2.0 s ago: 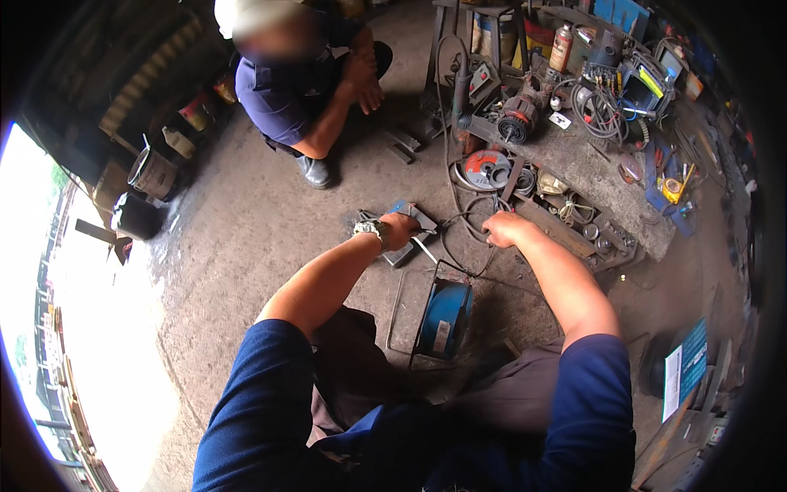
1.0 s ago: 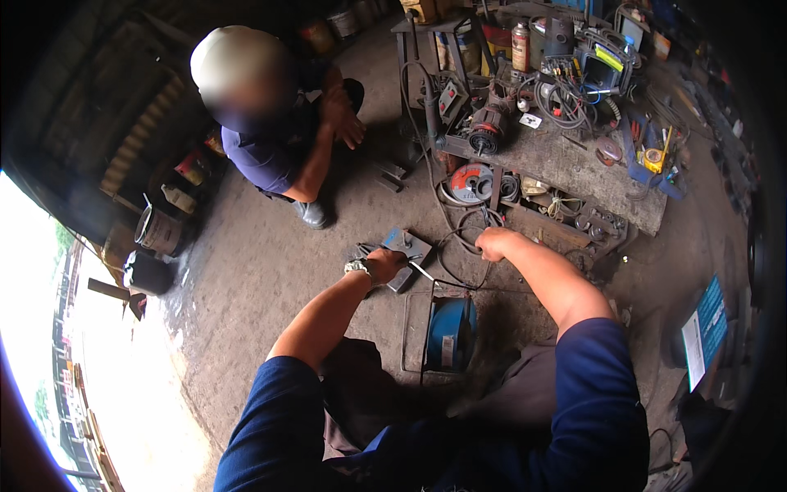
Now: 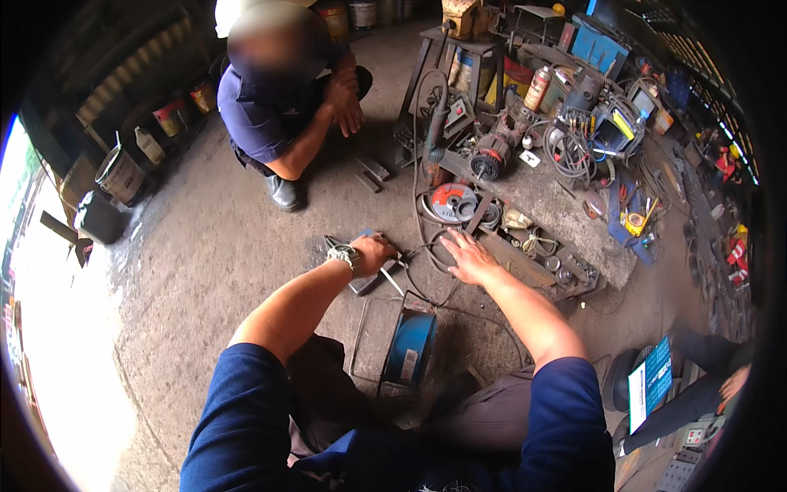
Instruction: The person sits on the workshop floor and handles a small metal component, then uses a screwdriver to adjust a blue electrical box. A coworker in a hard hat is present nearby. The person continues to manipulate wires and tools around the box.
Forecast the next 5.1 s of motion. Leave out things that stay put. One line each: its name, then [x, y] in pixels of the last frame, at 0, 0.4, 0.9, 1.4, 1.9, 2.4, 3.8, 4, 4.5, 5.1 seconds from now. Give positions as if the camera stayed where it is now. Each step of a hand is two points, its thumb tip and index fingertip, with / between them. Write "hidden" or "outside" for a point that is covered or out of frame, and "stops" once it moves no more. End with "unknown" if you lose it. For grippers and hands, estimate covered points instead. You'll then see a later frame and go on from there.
small dark metal tool: [398, 258] [411, 254] [437, 244] [415, 254] [401, 261] [382, 267] [385, 277] stops
left hand: [389, 257]/[393, 255] [386, 247]/[395, 243] [437, 226]/[458, 220] [405, 260]/[412, 253] [396, 264]/[397, 258] [383, 272]/[383, 266] [386, 281]/[386, 275] stops
right hand: [453, 269]/[444, 237] [468, 257]/[462, 229] [550, 172]/[573, 141] [507, 218]/[515, 194] [482, 270]/[483, 256] [479, 278]/[480, 268] stops

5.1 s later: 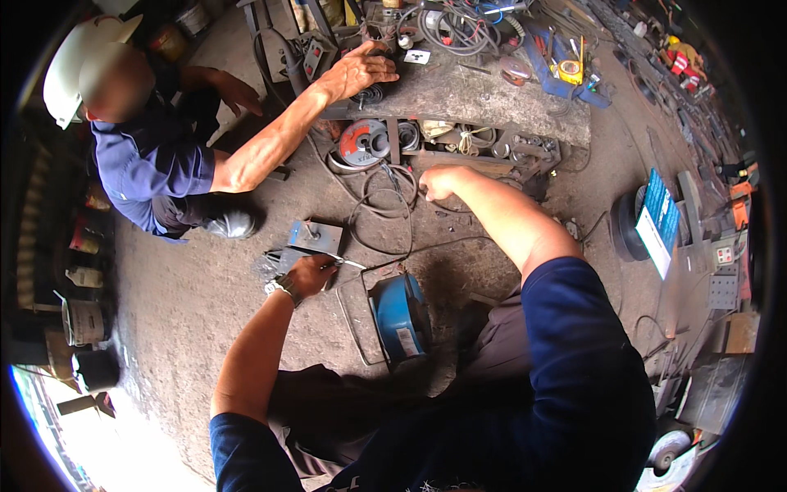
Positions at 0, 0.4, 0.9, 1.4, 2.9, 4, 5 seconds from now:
small dark metal tool: [330, 264] [330, 266] [327, 269] [324, 276] [329, 277] [333, 270] [328, 281]
left hand: [335, 269]/[334, 261] [335, 272]/[334, 262] [332, 275]/[330, 267] [327, 281]/[326, 275] [333, 280]/[332, 274] [337, 275]/[337, 267] [335, 283]/[334, 276]
right hand: [429, 200]/[425, 189] [420, 172]/[414, 165] [397, 145]/[396, 107] [398, 112]/[404, 84] [366, 69]/[385, 42] [379, 58]/[369, 52] [364, 57]/[360, 52]

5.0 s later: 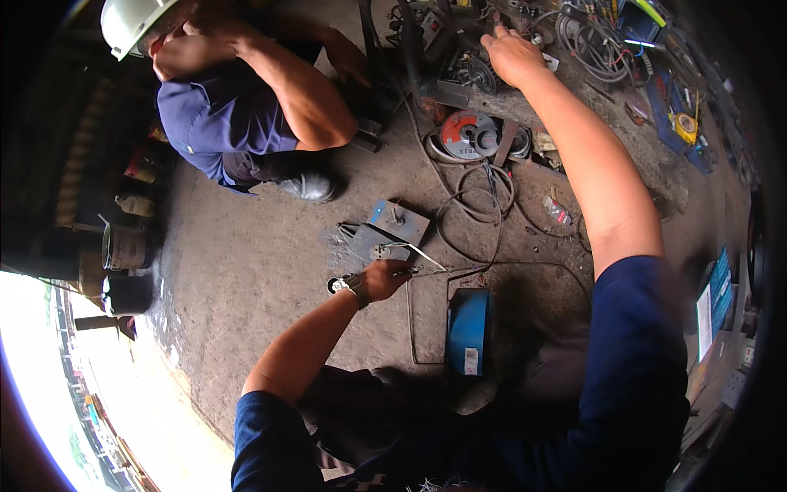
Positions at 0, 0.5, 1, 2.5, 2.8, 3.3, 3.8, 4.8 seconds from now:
motor armature with black fan: [484, 76] [484, 76] [484, 76] [489, 76] [488, 78] [481, 100] [529, 115] [531, 104]
small dark metal tool: [405, 272] [410, 270] [412, 266] [408, 268] [406, 266] [409, 266] [417, 261] [412, 258]
right hand: [498, 47]/[491, 40] [508, 48]/[500, 34] [520, 51]/[501, 25] [487, 86]/[505, 72] [489, 88]/[502, 78] [475, 119]/[483, 102] [561, 130]/[551, 116] [538, 123]/[544, 94]

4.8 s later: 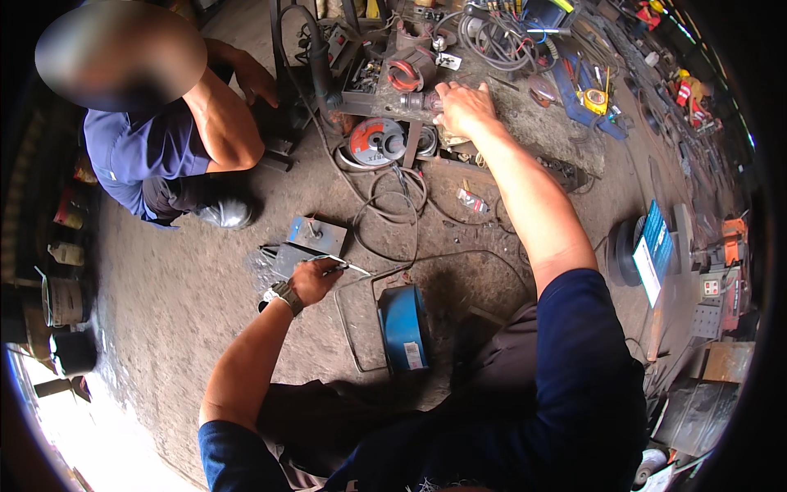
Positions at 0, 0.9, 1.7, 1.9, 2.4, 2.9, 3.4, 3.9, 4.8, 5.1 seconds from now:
motor armature with black fan: [433, 102] [450, 102] [449, 102] [452, 101] [448, 103] [447, 103] [456, 94] [454, 98] [484, 98] [481, 95]
right hand: [441, 119]/[446, 91] [443, 111]/[420, 81] [455, 110]/[441, 93] [458, 112]/[446, 104] [456, 109]/[445, 94] [454, 110]/[452, 88] [459, 111]/[463, 76] [455, 90]/[471, 46] [483, 111]/[496, 83] [476, 111]/[489, 78]

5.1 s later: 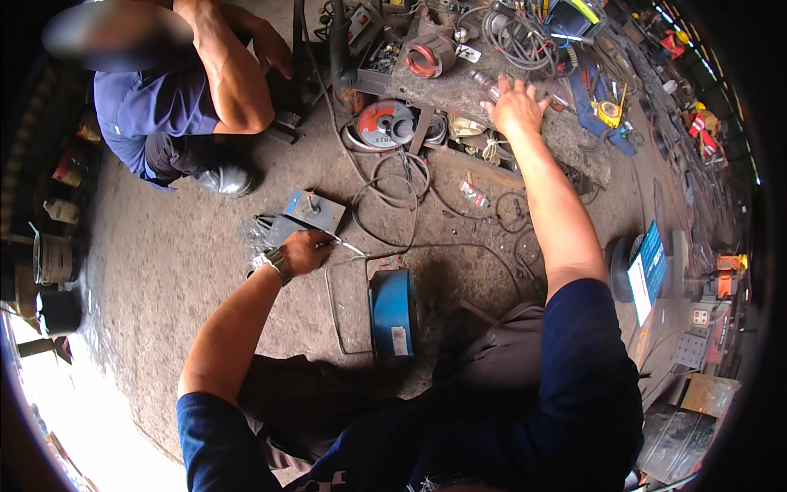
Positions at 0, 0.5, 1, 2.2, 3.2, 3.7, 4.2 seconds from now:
red motor housing: [429, 55] [429, 55] [429, 55] [429, 55] [429, 55] [429, 59] [457, 68]
small dark metal tool: [325, 245] [323, 244] [315, 248] [318, 252] [321, 248] [324, 251] [317, 259]
left hand: [332, 249]/[333, 238] [328, 250]/[330, 240] [322, 252]/[322, 244] [318, 259]/[318, 251] [323, 256]/[324, 248] [330, 255]/[333, 246] [323, 263]/[321, 256]
right hand: [489, 105]/[505, 75] [490, 100]/[509, 85] [489, 72]/[505, 64] [385, 149]/[374, 120] [381, 130]/[375, 118] [421, 66]/[435, 31] [447, 64]/[458, 32]

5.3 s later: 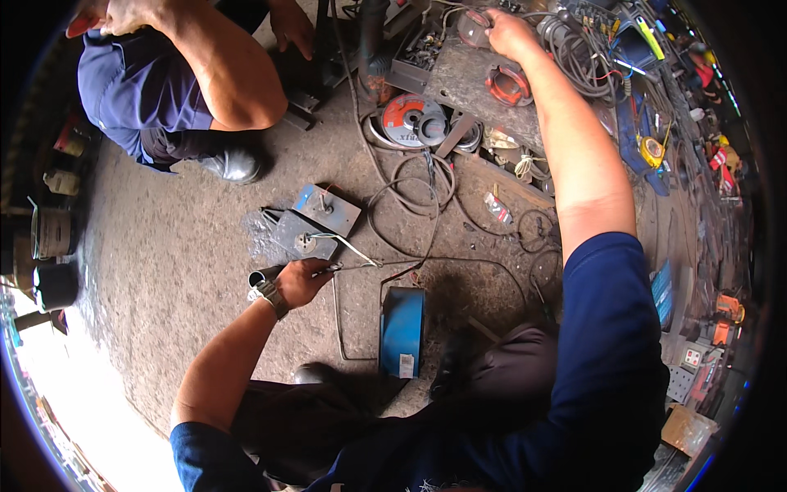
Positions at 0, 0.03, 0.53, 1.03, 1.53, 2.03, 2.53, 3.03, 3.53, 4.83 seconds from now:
small dark metal tool: [326, 271] [325, 271] [331, 263] [333, 261] [331, 259] [331, 258] [328, 258] [330, 259] [335, 255] [336, 257]
left hand: [331, 276]/[330, 267] [331, 276]/[330, 266] [335, 269]/[335, 259] [338, 267]/[337, 257] [337, 265]/[336, 254] [338, 264]/[338, 254] [335, 264]/[334, 253] [337, 263]/[338, 252] stops
right hand: [486, 31]/[486, 15] [486, 30]/[487, 15] [484, 25]/[481, 18] [486, 24]/[485, 21] [509, 21]/[504, 15] [506, 14]/[501, 4] [504, 18]/[500, 12] [493, 15]/[497, 5] [494, 18]/[493, 12] [481, 25]/[487, 21]

